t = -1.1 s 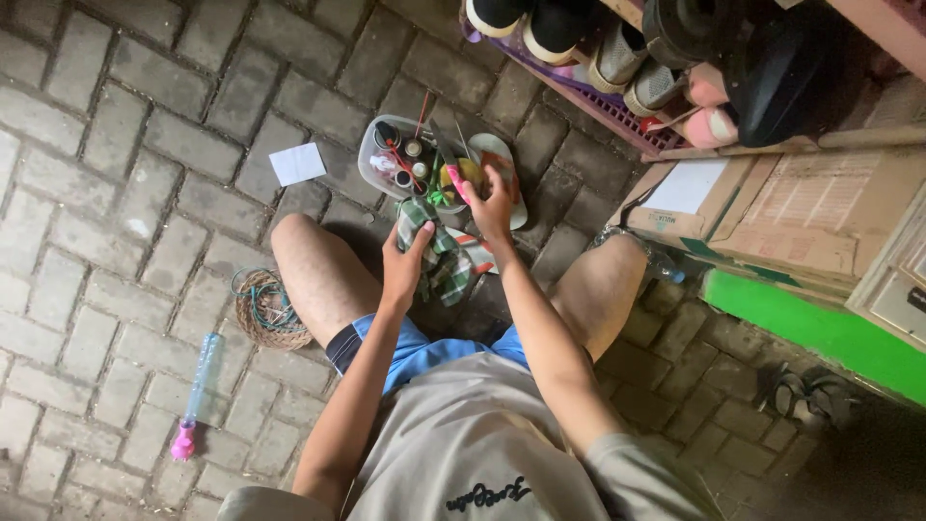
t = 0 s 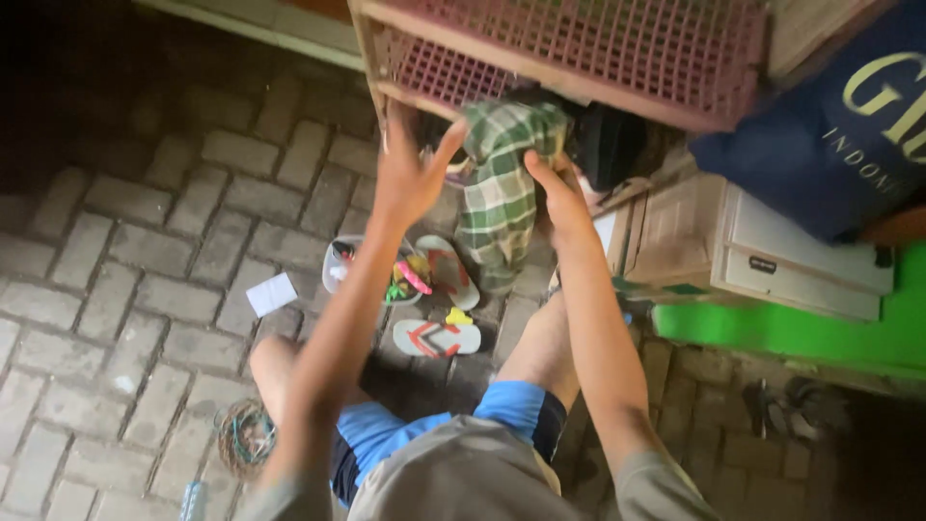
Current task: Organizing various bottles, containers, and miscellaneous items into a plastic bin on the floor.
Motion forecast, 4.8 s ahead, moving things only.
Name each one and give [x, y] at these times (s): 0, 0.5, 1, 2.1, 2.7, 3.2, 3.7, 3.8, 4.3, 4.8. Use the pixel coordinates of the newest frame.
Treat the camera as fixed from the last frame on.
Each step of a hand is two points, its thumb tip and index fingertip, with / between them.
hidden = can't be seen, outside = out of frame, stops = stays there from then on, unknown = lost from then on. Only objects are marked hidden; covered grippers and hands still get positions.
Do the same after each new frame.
green checkered cloth: [505, 177] [449, 184] [587, 146] outside [537, 49] [597, 50] outside outside [624, 1] outside
left hand: [465, 148]/[444, 106] [478, 166]/[474, 158] [423, 12]/outside outside outside outside outside outside outside outside
right hand: [521, 164]/[519, 153] [514, 194]/[538, 130] [602, 119]/[662, 115] outside [519, 44]/[533, 24] [591, 43]/[597, 45] outside outside outside outside

